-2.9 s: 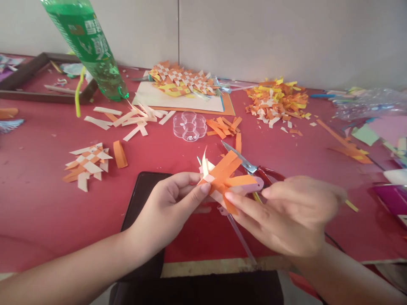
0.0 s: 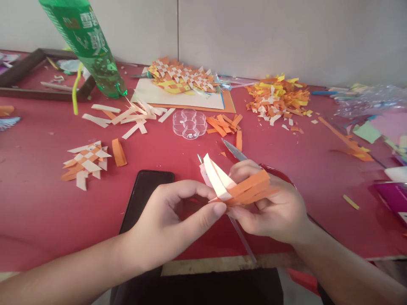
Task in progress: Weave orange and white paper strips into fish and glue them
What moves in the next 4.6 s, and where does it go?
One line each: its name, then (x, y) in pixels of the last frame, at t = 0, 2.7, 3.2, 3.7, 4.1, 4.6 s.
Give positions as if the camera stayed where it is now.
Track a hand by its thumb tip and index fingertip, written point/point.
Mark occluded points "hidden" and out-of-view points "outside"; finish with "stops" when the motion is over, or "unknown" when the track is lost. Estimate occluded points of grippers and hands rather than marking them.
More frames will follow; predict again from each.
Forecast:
orange and white woven paper strips: (232, 192) (198, 163) (197, 162) (195, 158) (201, 165) (223, 194)
pink hot glue gun: (215, 184) (264, 194) (261, 193) (258, 192) (225, 189) (215, 179)
left hand: (225, 204)/(225, 207) (193, 167)/(200, 157) (191, 166)/(197, 156) (186, 161)/(191, 154) (191, 165)/(198, 159) (216, 208)/(228, 215)
right hand: (231, 200)/(236, 204) (254, 190)/(263, 201) unknown

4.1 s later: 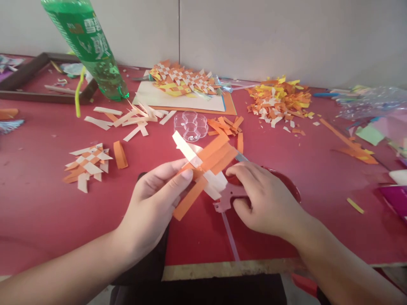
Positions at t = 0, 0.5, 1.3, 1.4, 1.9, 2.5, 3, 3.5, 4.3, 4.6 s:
orange and white woven paper strips: (202, 169) (224, 198) (221, 212) (221, 212) (220, 213) (219, 178) (221, 186) (220, 183) (230, 187) (231, 187)
pink hot glue gun: (226, 191) (216, 182) stops
left hand: (192, 168)/(199, 162) (217, 212)/(229, 219) (219, 202)/(232, 192) (220, 203)/(232, 192) (217, 203)/(233, 200) (209, 180)/(210, 180) (214, 184)/(215, 188) (211, 181)/(209, 192) (213, 191)/(224, 191) (221, 198)/(223, 197)
right hand: (245, 194)/(230, 180) (241, 200)/(232, 190) (237, 206)/(226, 210) (237, 206)/(227, 210) (237, 204)/(225, 213) (248, 207)/(256, 176) (236, 202)/(257, 188) (238, 192)/(262, 182) (235, 195)/(253, 171) (238, 193)/(250, 167)

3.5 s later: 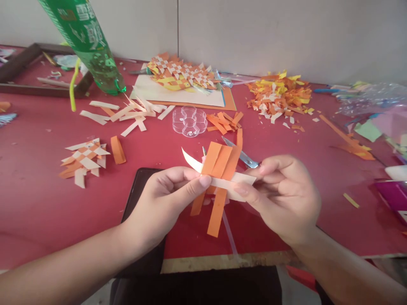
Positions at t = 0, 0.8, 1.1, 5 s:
orange and white woven paper strips: (219, 178) (229, 182) (230, 182) (192, 158)
left hand: (210, 176)/(208, 187) (212, 185)/(223, 185) (220, 192)/(222, 191) (190, 159)/(188, 153)
right hand: (237, 186)/(261, 176) (234, 190)/(253, 165) (237, 187)/(249, 161) unknown

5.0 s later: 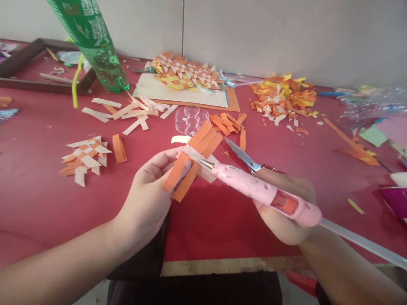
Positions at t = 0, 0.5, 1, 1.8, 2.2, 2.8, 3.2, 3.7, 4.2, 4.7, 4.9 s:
orange and white woven paper strips: (196, 158) (196, 158) (197, 159) (222, 183) (226, 186) (226, 180) (225, 181) (221, 184) (225, 177) (231, 188) (231, 193)
left hand: (193, 160)/(191, 154) (191, 159)/(192, 155) (189, 158)/(191, 156) (217, 183)/(211, 190) (225, 190)/(215, 192) (226, 195)/(216, 190) (225, 191)/(211, 192) (226, 192)/(212, 188) (218, 184)/(215, 177) (223, 188)/(223, 192) (227, 195)/(226, 199)

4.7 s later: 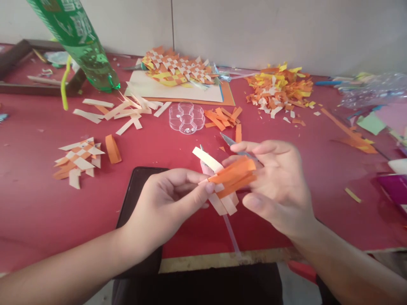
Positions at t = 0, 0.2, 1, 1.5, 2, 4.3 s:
orange and white woven paper strips: (224, 183) (225, 188) (220, 183) (222, 180) (219, 173) (198, 160)
left hand: (216, 184)/(217, 188) (220, 190)/(220, 195) (214, 178)/(219, 192) (215, 184)/(236, 195) (212, 178)/(230, 189) (190, 161)/(194, 153)
right hand: (239, 194)/(259, 159) (237, 179)/(255, 166) (237, 175)/(251, 160) (239, 177)/(244, 178) (218, 203)/(221, 211) unknown

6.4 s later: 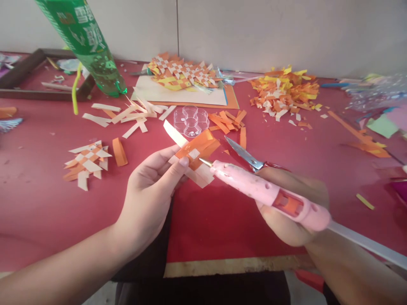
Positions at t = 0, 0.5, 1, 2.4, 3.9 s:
orange and white woven paper strips: (196, 157) (201, 161) (235, 224) (229, 196) (226, 185)
pink hot glue gun: hidden (231, 183) (220, 181) stops
left hand: (186, 158)/(189, 149) (190, 161)/(195, 151) (231, 221)/(244, 212) (220, 185)/(218, 189) (218, 187)/(216, 194)

